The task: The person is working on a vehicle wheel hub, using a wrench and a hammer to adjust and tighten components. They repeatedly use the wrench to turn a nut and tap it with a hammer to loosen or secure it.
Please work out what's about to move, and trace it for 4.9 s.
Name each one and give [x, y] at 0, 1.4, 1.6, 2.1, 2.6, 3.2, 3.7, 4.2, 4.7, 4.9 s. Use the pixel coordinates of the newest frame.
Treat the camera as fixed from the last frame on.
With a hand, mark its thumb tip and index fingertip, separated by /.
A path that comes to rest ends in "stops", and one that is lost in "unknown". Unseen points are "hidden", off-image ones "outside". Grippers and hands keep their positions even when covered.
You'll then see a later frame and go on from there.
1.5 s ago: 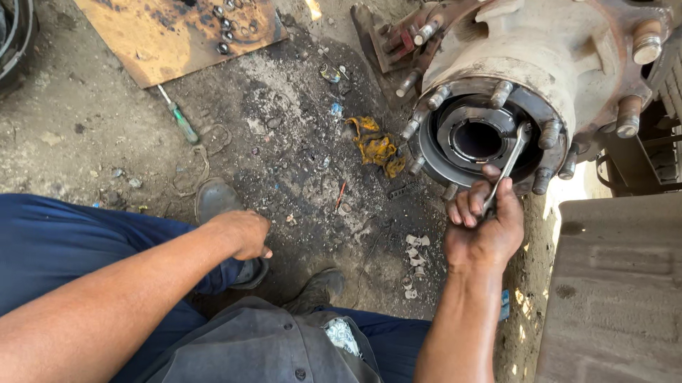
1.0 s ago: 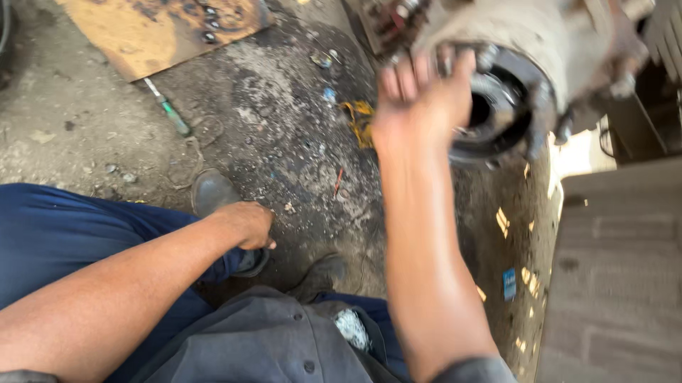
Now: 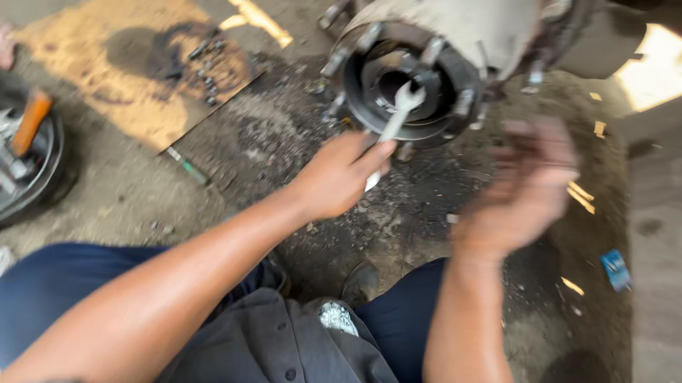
silver open-ended wrench: [391, 129] [375, 57] [371, 85] [418, 98] [368, 59] [382, 88] [404, 100] [325, 69] [399, 160] [413, 154]
left hand: [388, 143]/[373, 171] [351, 54]/[339, 77] [354, 88]/[353, 113] [419, 115]/[409, 131] [350, 54]/[351, 76] [365, 106]/[368, 124] [399, 118]/[394, 134] [315, 69]/[316, 100] [377, 185]/[373, 176] [348, 195]/[349, 184]
right hand: [546, 167]/[527, 128] [561, 154]/[529, 141] [552, 146]/[520, 137] [529, 132]/[497, 125] [535, 136]/[505, 130] [530, 142]/[500, 136] [524, 143]/[493, 136] [516, 146]/[485, 146] [383, 174]/[362, 168] [410, 162]/[388, 170]

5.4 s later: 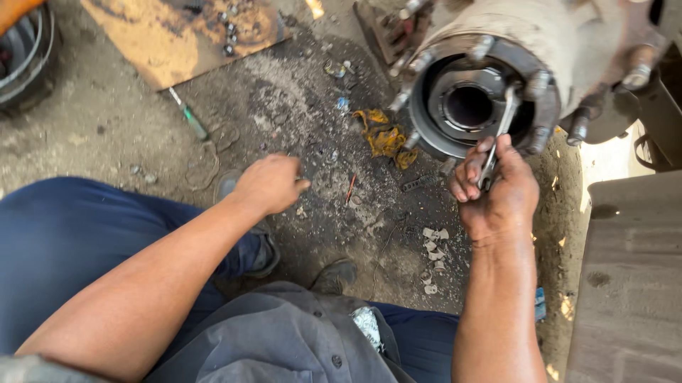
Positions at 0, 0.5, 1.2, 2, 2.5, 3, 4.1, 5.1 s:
silver open-ended wrench: [500, 136] [453, 98] [510, 142] [503, 120] [482, 125] [522, 137] [458, 99] [513, 129]
left hand: [306, 185]/[293, 178] [324, 210]/[309, 195] [286, 210]/[274, 196] [279, 213]/[266, 199] [273, 210]/[259, 196] [273, 212]/[260, 199] stops
right hand: [509, 137]/[485, 147] [489, 83]/[456, 94] [533, 143]/[501, 187] [519, 110]/[488, 146] [500, 131]/[456, 152] [541, 140]/[514, 172] [468, 92]/[433, 104] [534, 129]/[509, 160]

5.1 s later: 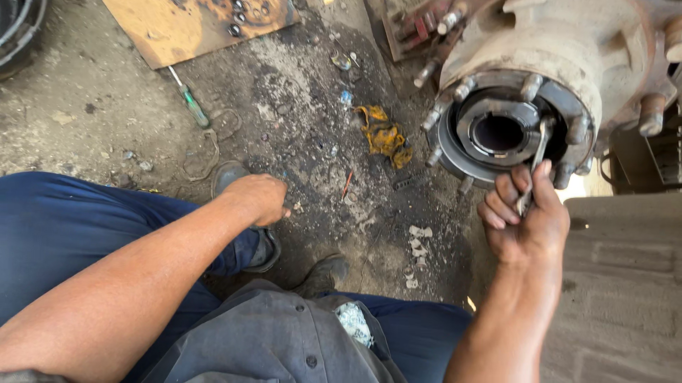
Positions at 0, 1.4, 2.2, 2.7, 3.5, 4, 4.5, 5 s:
silver open-ended wrench: [536, 163] [534, 160] [531, 171] [506, 132] [529, 163] [521, 122] [532, 165] [500, 121]
right hand: [554, 165]/[529, 191] [549, 153]/[523, 184] [550, 166]/[522, 200] [524, 119]/[497, 127] [547, 160]/[519, 191] [520, 116]/[496, 119] [549, 162]/[523, 194] [525, 112]/[500, 116]

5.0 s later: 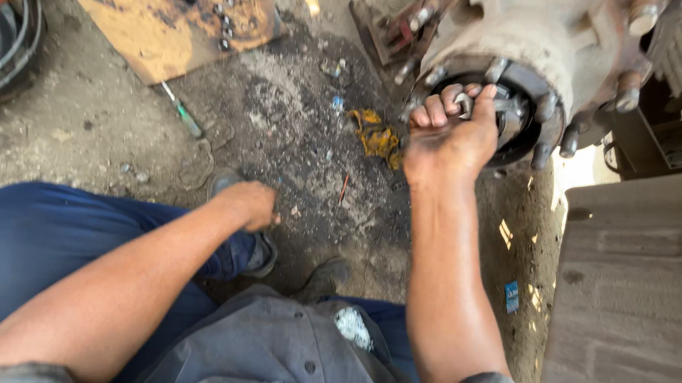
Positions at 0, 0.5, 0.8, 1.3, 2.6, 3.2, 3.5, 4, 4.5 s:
silver open-ended wrench: [474, 105] [518, 159] [516, 149] [489, 113] [478, 115] [512, 156] [514, 147] [511, 143] [470, 122]
left hand: [279, 222]/[263, 208] [280, 221]/[263, 207] [278, 221]/[262, 208] [284, 224]/[268, 211] [295, 227]/[280, 212] [279, 225]/[263, 210] [282, 223]/[268, 210] [287, 223]/[273, 210] [279, 221]/[264, 209]
right hand: [499, 95]/[473, 100] [535, 154]/[509, 190] [533, 144]/[510, 180] [500, 104]/[469, 112] [494, 96]/[471, 101] [527, 164]/[496, 193] [524, 149]/[498, 184] [525, 141]/[499, 173] [482, 125]/[437, 143]

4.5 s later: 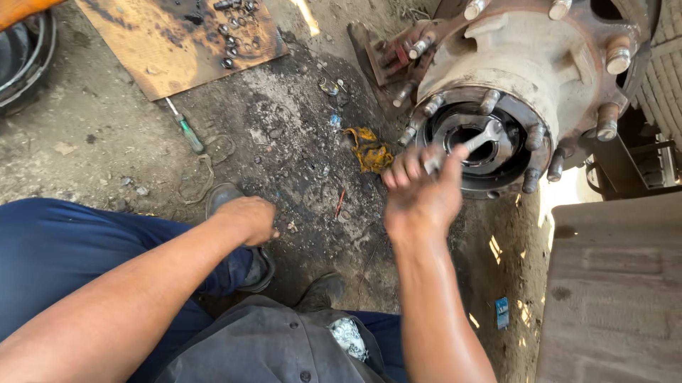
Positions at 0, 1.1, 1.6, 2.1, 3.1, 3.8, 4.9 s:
silver open-ended wrench: [466, 147] [476, 147] [494, 170] [497, 165] [511, 171] [498, 161] [509, 172]
left hand: [279, 236]/[263, 224] [285, 241]/[270, 229] [279, 238]/[265, 222] [282, 242]/[269, 228] [284, 244]/[271, 230] [300, 248]/[289, 234] [308, 261]/[298, 245]
right hand: [476, 150]/[435, 165] [496, 136]/[472, 149] [507, 175]/[473, 198] [511, 165]/[486, 193] [526, 177]/[509, 221] [511, 157]/[498, 170] [523, 171]/[509, 204]

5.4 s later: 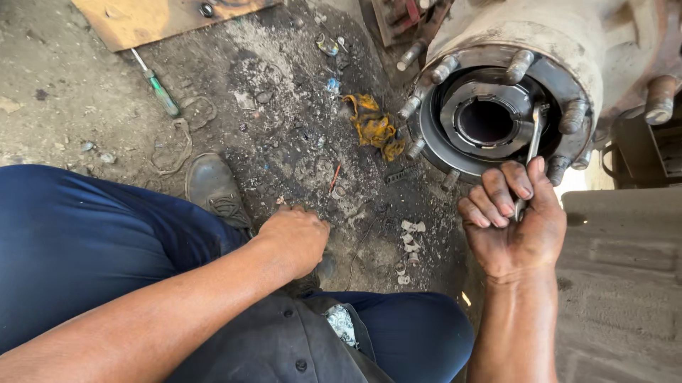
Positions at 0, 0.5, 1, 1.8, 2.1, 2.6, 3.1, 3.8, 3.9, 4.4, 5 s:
silver open-ended wrench: [530, 160] [496, 110] [499, 170] [529, 159] [530, 158] [525, 151] [484, 119] [514, 163] [519, 166] [536, 163] [538, 162]
left hand: [313, 254]/[313, 237] [292, 251]/[287, 229] [289, 248]/[282, 226] [288, 252]/[284, 231] [298, 256]/[297, 236] [288, 248]/[282, 225] [305, 259]/[298, 233] [311, 255]/[302, 236] [305, 254]/[296, 235] [287, 256]/[282, 232] [284, 270]/[283, 241]
right hand: [545, 157]/[527, 193] [523, 102]/[485, 95] [517, 167]/[474, 203] [549, 158]/[526, 206] [541, 152]/[525, 202] [519, 144]/[510, 195] [485, 85]/[468, 109] [526, 168]/[500, 177] [530, 171]/[505, 181] [547, 163]/[534, 180] [566, 191]/[546, 214]

